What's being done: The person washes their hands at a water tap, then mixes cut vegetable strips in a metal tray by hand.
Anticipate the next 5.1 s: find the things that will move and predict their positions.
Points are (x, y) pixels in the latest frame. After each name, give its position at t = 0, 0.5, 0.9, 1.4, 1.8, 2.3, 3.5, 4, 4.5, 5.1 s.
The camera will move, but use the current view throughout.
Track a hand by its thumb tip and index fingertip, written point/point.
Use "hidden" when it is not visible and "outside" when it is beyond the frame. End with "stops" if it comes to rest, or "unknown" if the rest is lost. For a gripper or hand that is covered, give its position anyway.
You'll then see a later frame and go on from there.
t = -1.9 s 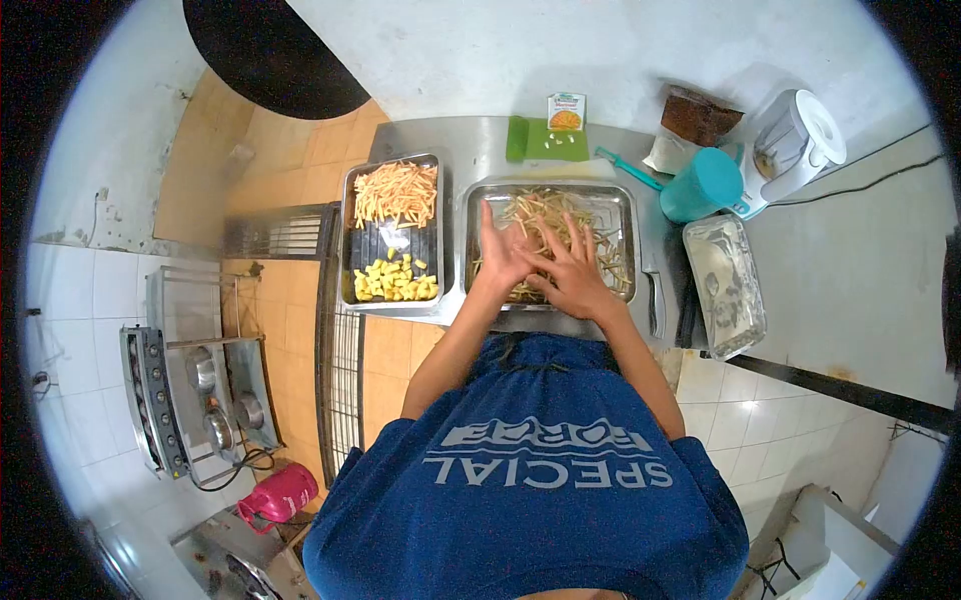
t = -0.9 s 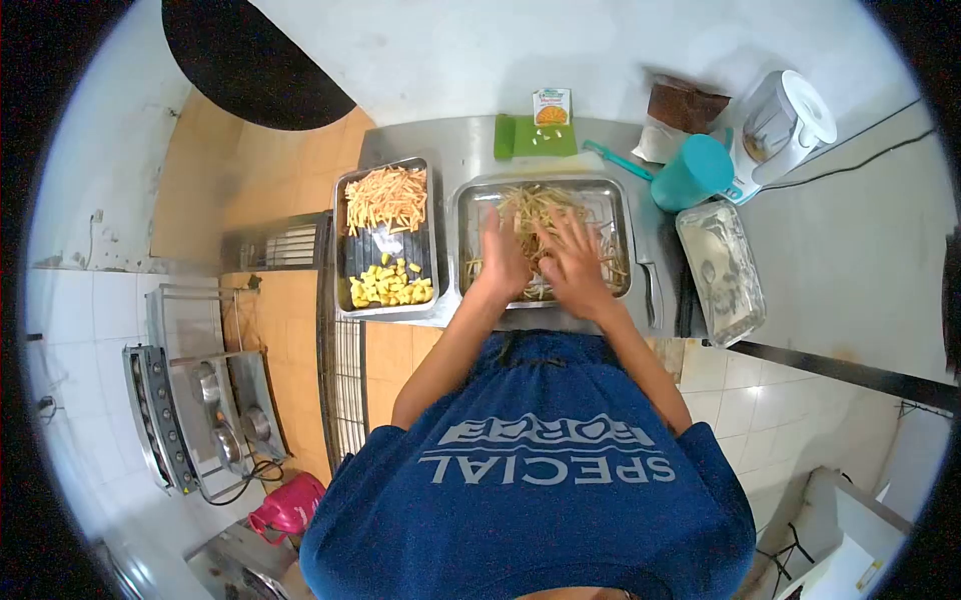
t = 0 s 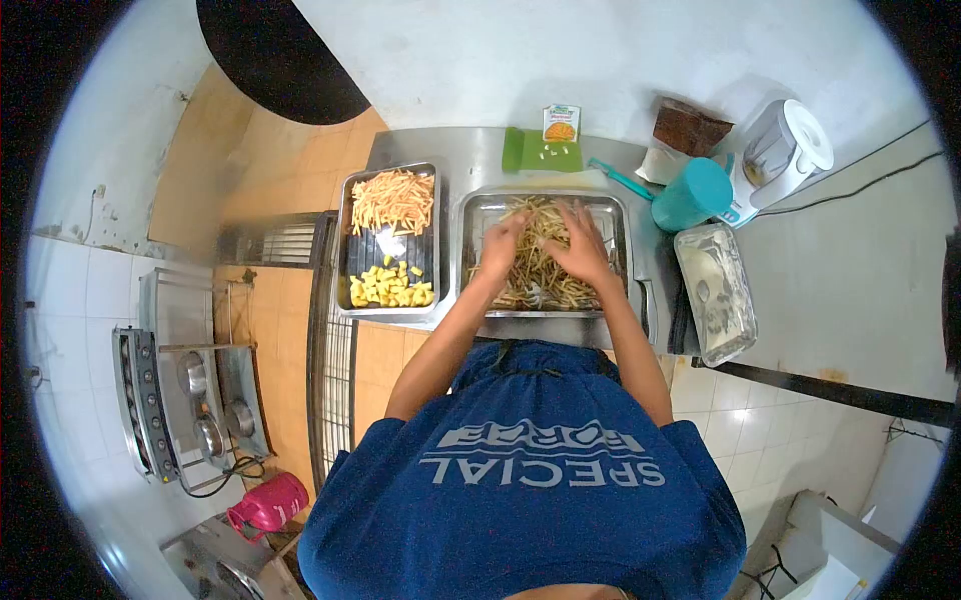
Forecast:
pile of pale vegetable strips: (542, 250) (541, 245) (550, 251) (545, 256) (548, 249) (551, 251) (557, 254) (566, 258) (566, 273) (547, 267)
left hand: (524, 217)/(531, 213) (531, 236)/(528, 210) (518, 293)/(531, 244) (539, 277)/(538, 244) (536, 255)/(535, 232) (526, 261)/(534, 238) (533, 241)/(537, 224) (529, 239)/(553, 211) (534, 246)/(552, 219) (517, 281)/(521, 235)
right hand: (544, 235)/(564, 198) (548, 237)/(543, 216) (573, 286)/(568, 239) (553, 278)/(549, 242) (568, 254)/(562, 225) (567, 247)/(554, 220) (560, 247)/(558, 218) (581, 231)/(566, 201) (568, 214)/(563, 193) (568, 283)/(560, 234)

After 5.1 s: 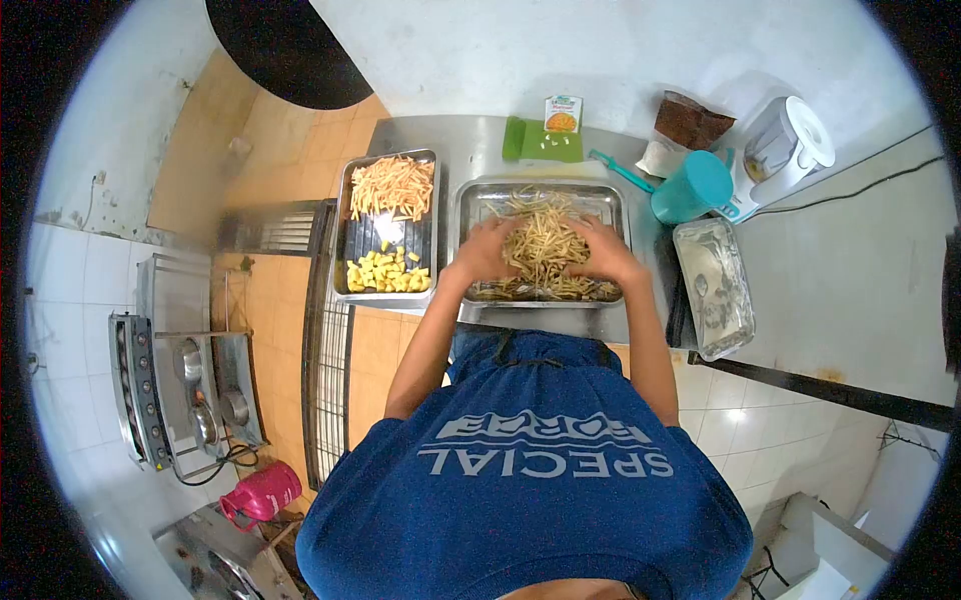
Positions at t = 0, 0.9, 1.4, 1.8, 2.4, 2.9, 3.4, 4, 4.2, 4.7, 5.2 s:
left hand: (514, 268)/(519, 222) (514, 240)/(530, 209) (536, 221)/(540, 200) (530, 211)/(546, 190) (530, 242)/(545, 221) (531, 256)/(538, 206) (515, 227)/(529, 208) (513, 286)/(519, 230) (533, 277)/(527, 227) (538, 241)/(536, 221) (518, 232)/(526, 216)
right hand: (566, 271)/(559, 221) (587, 235)/(565, 211) (571, 228)/(578, 211) (579, 222)/(561, 200) (559, 218)/(546, 189) (550, 271)/(544, 214) (584, 231)/(563, 203) (575, 289)/(566, 231) (549, 282)/(545, 232) (551, 246)/(549, 219) (568, 231)/(561, 205)

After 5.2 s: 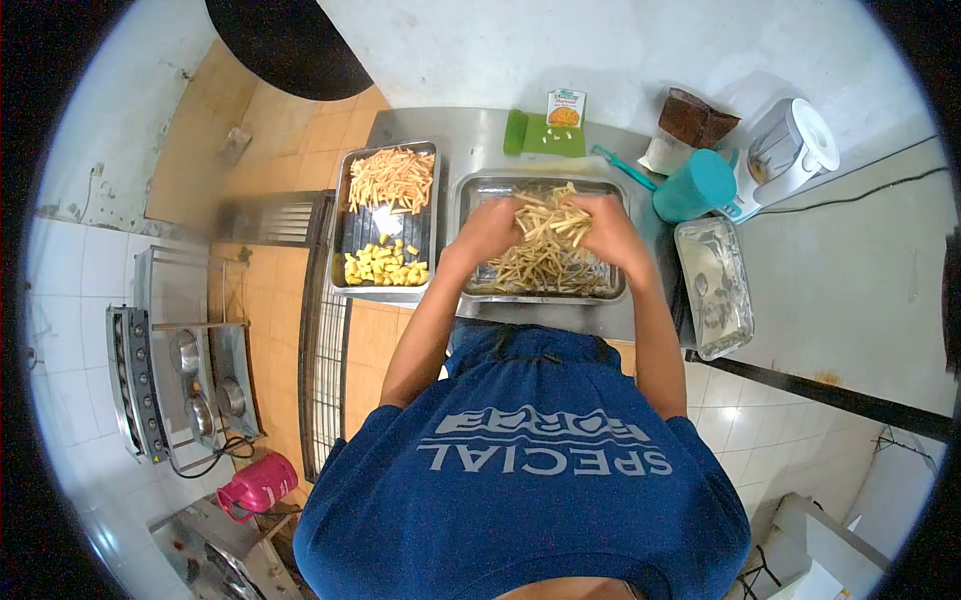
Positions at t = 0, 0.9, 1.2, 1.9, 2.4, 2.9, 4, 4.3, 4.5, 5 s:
pile of pale vegetable strips: (550, 232) (549, 236) (547, 242) (548, 237) (552, 229) (550, 238) (547, 250) (540, 252) (541, 245) (548, 227)
left hand: (518, 227)/(527, 211) (515, 232)/(542, 205) (518, 259)/(534, 210) (522, 233)/(534, 209) (517, 220)/(541, 192) (524, 241)/(549, 205) (515, 273)/(532, 221) (530, 270)/(534, 229) (523, 250)/(530, 223) (525, 228)/(547, 181)
right hand: (569, 227)/(563, 201) (570, 221)/(559, 202) (567, 252)/(559, 213) (567, 228)/(550, 204) (585, 208)/(568, 179) (577, 224)/(563, 199) (576, 268)/(571, 220) (548, 269)/(539, 232) (557, 250)/(547, 225) (572, 216)/(552, 175)

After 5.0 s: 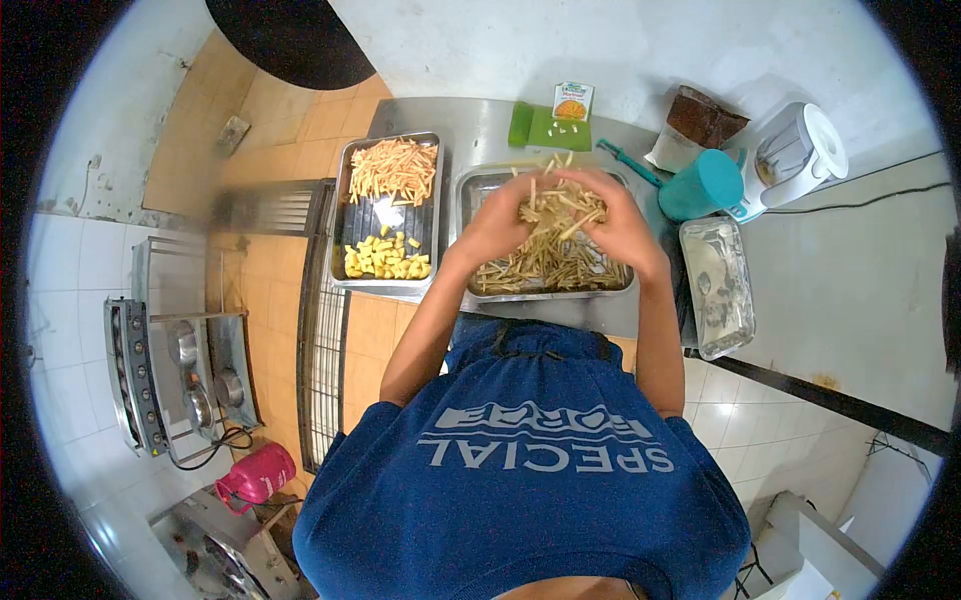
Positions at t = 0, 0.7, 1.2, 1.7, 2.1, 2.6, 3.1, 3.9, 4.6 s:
pile of pale vegetable strips: (556, 225) (542, 235) (551, 234) (540, 234) stops
left hand: (531, 225)/(555, 177) (530, 245)/(531, 213) (518, 247)/(536, 209) (527, 249)/(529, 206) (519, 256)/(526, 210) (527, 253)/(530, 212) (515, 203)/(538, 199) (536, 250)/(530, 202) (501, 283)/(521, 232)
right hand: (580, 214)/(561, 173) (548, 244)/(538, 212) (565, 234)/(556, 201) (542, 242)/(534, 209) (566, 247)/(554, 207) (556, 246)/(547, 218) (545, 221)/(534, 192) (546, 260)/(540, 206) (572, 272)/(568, 224)

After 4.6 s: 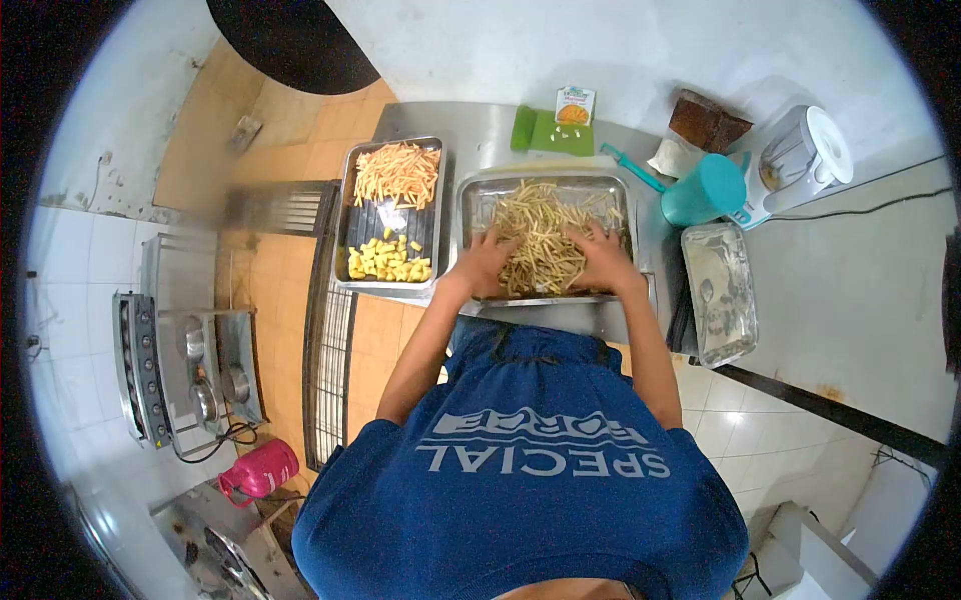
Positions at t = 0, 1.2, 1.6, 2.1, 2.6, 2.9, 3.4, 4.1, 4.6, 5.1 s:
left hand: (500, 287)/(520, 237) (527, 241)/(535, 211) (521, 282)/(524, 232) (525, 253)/(533, 222) (530, 248)/(528, 209) (524, 240)/(533, 212) (534, 265)/(537, 225) (523, 252)/(529, 211) (514, 276)/(521, 221) (525, 255)/(532, 221)
right hand: (571, 277)/(568, 229) (561, 241)/(540, 213) (577, 277)/(569, 224) (564, 252)/(553, 208) (535, 251)/(531, 213) (566, 252)/(560, 213) (563, 251)/(549, 227) (549, 249)/(543, 208) (574, 267)/(570, 216) (562, 244)/(551, 208)

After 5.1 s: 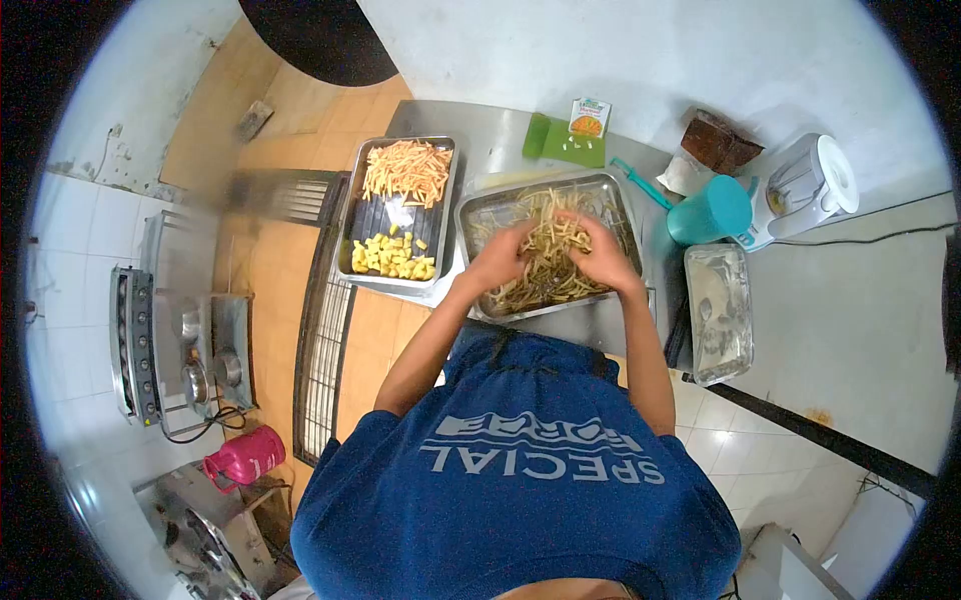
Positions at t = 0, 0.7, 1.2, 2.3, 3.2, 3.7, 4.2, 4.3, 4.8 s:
left hand: (531, 262)/(539, 229) (530, 255)/(541, 217) (536, 267)/(541, 230) (551, 218)/(555, 194) (538, 248)/(543, 214) (526, 280)/(534, 231) (535, 259)/(546, 222) (524, 262)/(534, 221) (536, 241)/(537, 209)
right hand: (568, 253)/(560, 217) (559, 253)/(556, 222) (555, 264)/(553, 232) (561, 204)/(579, 197) (554, 247)/(546, 217) (573, 279)/(568, 229) (569, 254)/(560, 217) (573, 252)/(567, 212) (561, 238)/(553, 210)

